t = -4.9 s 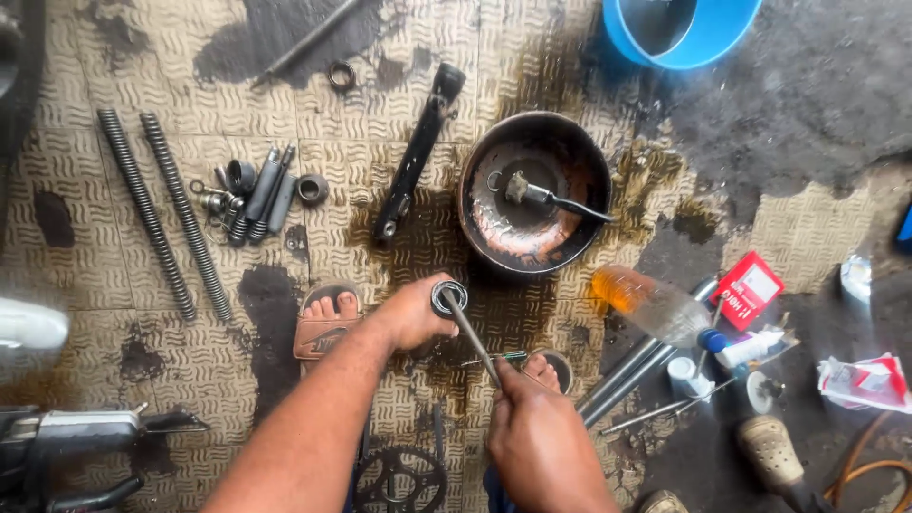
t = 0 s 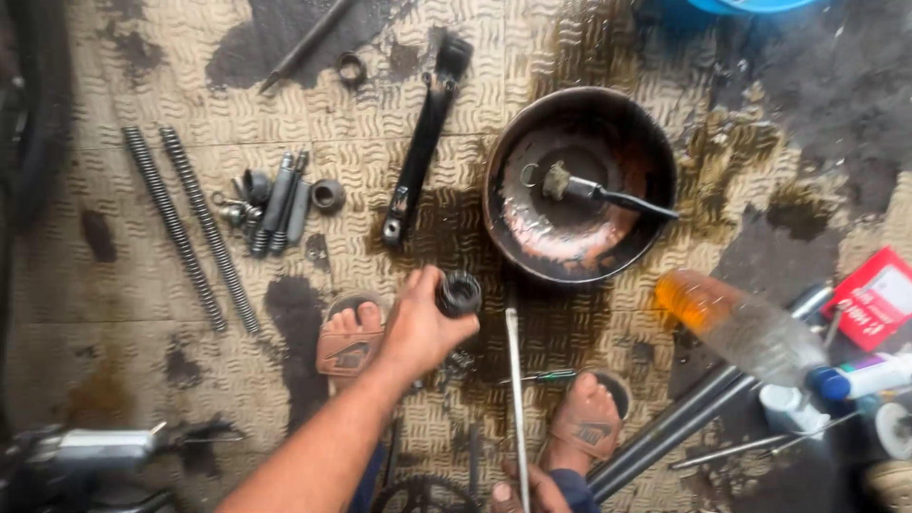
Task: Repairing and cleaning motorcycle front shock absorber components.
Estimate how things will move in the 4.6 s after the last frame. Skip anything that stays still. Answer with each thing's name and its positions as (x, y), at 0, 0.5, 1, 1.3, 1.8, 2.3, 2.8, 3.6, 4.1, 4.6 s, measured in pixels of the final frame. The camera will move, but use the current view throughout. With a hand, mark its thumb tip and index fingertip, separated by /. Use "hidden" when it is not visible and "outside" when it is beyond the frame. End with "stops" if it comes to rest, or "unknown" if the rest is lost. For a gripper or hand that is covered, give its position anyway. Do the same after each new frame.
black fork outer tube: (456, 311) (444, 339) (468, 334) (467, 331) (469, 329) (464, 325) (474, 326) (471, 324) (468, 324) (472, 338)
long green-handled screwdriver: hidden (491, 439) (524, 425) (520, 405) (514, 397) (503, 397) (508, 412) (499, 399) (490, 397) (490, 422)
left hand: (467, 311)/(439, 277) (477, 349)/(452, 317) (480, 355)/(473, 304) (481, 351)/(475, 303) (495, 344)/(475, 302) (499, 332)/(470, 306) (499, 337)/(475, 304) (495, 337)/(473, 305) (492, 339)/(472, 308) (506, 358)/(485, 325)

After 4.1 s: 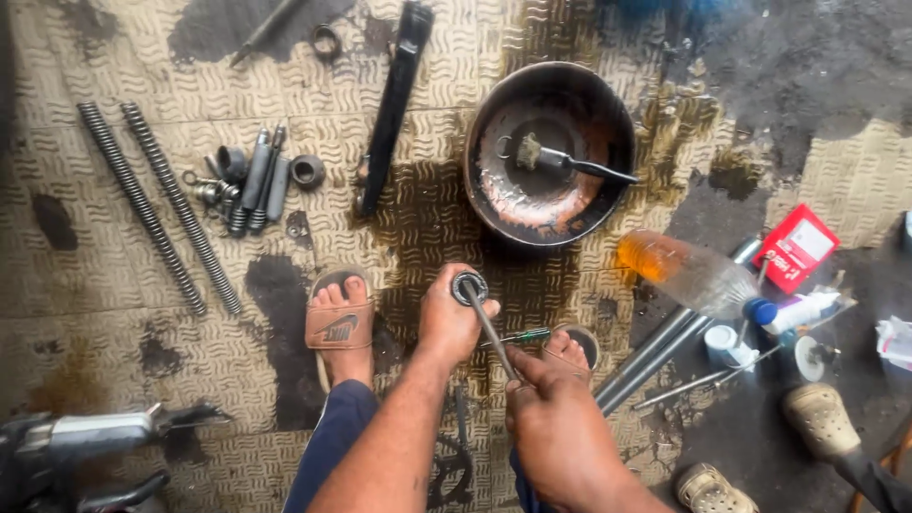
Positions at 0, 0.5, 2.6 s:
black fork outer tube: (466, 296) (471, 308) (459, 329)
long green-handled screwdriver: (503, 356) (506, 378) hidden
left hand: (493, 307)/(472, 280) (508, 322)/(486, 294) (493, 436)/(484, 442)
right hand: (528, 374)/(524, 340) (518, 423)/(520, 375) unknown

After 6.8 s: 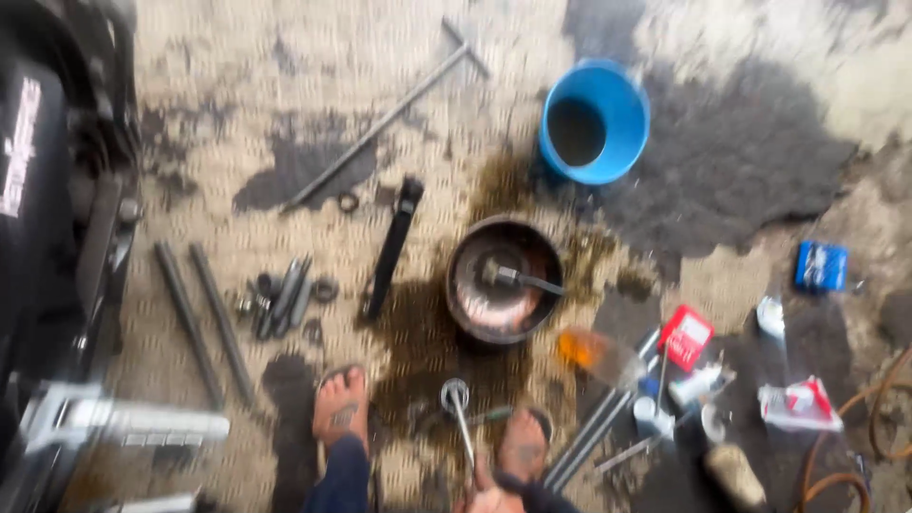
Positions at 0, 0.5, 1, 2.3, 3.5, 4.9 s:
black fork outer tube: (442, 403) (442, 403) (437, 374) (423, 289) (494, 371) (471, 335)
long green-handled screwdriver: hidden hidden (445, 405) (465, 333) (525, 374) (525, 374)
black-handled cleaning brush: (520, 278) (520, 278) (520, 278) (520, 278) (514, 325) (501, 338)

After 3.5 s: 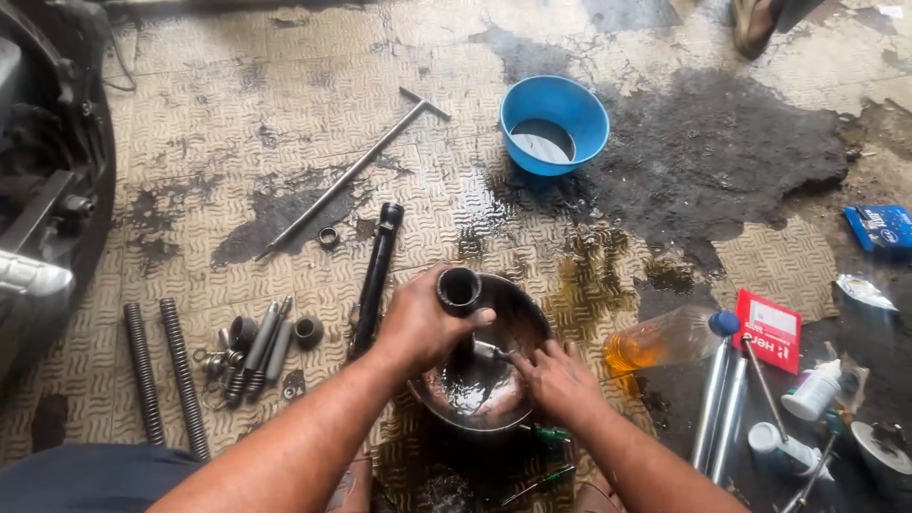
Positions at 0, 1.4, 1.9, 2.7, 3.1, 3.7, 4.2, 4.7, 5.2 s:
black fork outer tube: (459, 325) (432, 317) (423, 324) (450, 341) (447, 337) (434, 324) (434, 328) (452, 348) (458, 345)
black-handled cleaning brush: (513, 359) (480, 331) (464, 341) (513, 354) (520, 361) (494, 343) (495, 362) (522, 368) (520, 348)
left hand: (492, 323)/(467, 286) (434, 264)/(437, 285) (425, 287)/(423, 267) (432, 331)/(427, 294) (426, 323)/(419, 291) (435, 317)/(425, 281) (438, 285)/(422, 279) (430, 326)/(424, 277) (434, 326)/(425, 316)
right hand: (527, 379)/(509, 338) (473, 323)/(462, 321) (459, 330)/(449, 323) (505, 345)/(492, 341) (507, 353)/(497, 346) (463, 324)/(456, 319) (471, 338)/(460, 327) (508, 362)/(509, 358) (507, 360)/(504, 352)

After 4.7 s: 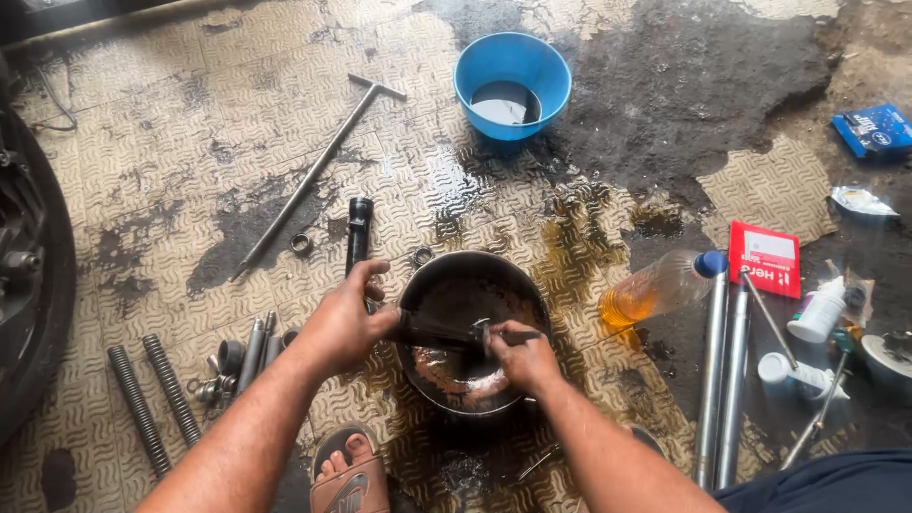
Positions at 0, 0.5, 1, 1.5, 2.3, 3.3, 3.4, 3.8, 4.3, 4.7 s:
black fork outer tube: (425, 332) (429, 328) (427, 330) (433, 348) (437, 345) (411, 324) (419, 330) (421, 313) (434, 312) (448, 294)
black-handled cleaning brush: (509, 336) (502, 317) (507, 334) (491, 333) (484, 325) (473, 326) (494, 330) (490, 334) (476, 346) (501, 282)
left hand: (396, 314)/(383, 266) (400, 313)/(392, 305) (396, 315)/(382, 304) (406, 360)/(417, 322) (403, 361)/(415, 320) (388, 333)/(386, 300) (391, 330)/(388, 302) (379, 326)/(382, 278) (395, 288)/(392, 270) (425, 245)/(428, 258)
right hand: (492, 333)/(493, 329) (489, 333)/(486, 325) (498, 348)/(493, 340) (484, 337)/(490, 321) (475, 340)/(493, 334) (446, 324)/(441, 316) (478, 329)/(475, 327) (475, 333)/(472, 331) (467, 349)/(470, 346) (444, 289)/(441, 277)

